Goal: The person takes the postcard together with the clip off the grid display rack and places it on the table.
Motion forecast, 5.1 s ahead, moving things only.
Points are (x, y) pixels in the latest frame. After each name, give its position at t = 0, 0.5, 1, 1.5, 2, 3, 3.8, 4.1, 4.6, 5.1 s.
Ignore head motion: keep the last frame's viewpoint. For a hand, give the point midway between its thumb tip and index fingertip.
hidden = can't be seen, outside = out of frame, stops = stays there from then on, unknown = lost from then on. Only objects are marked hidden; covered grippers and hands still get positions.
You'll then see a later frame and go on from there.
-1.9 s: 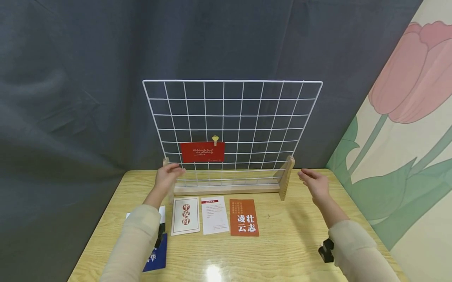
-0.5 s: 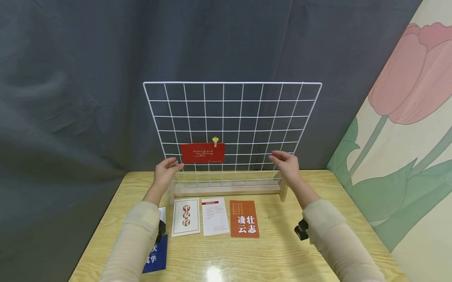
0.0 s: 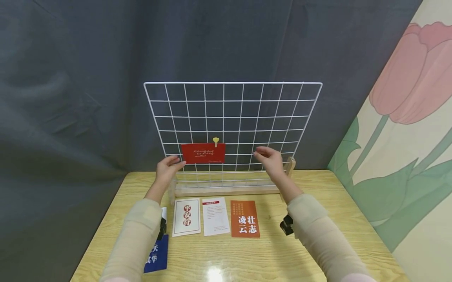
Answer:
right hand: (260, 152) (251, 152) (238, 148) (227, 143) (222, 142) (220, 140) stops

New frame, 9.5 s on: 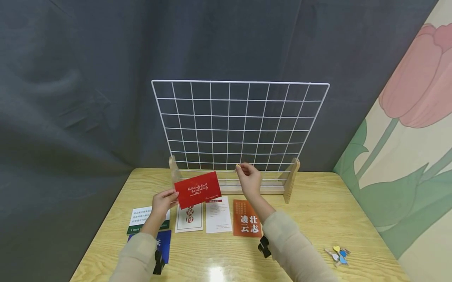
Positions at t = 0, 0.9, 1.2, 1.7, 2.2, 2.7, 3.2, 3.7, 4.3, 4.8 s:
red postcard with white script: (198, 190) (199, 201) (200, 205) (202, 213) (203, 220) (204, 231) (204, 238) (204, 241) (203, 246) (203, 250)
wooden clip with yellow heart: (237, 168) (247, 181) (251, 186) (256, 192) (263, 198) (273, 207) (287, 215) (296, 225) (310, 237) (321, 247)
left hand: (182, 192) (184, 201) (185, 205) (188, 212) (188, 219) (190, 226) (190, 233) (190, 237) (190, 240) (189, 244)
right hand: (243, 166) (253, 180) (257, 184) (262, 190) (270, 197) (280, 205) (295, 214) (304, 223) (320, 234) (333, 246)

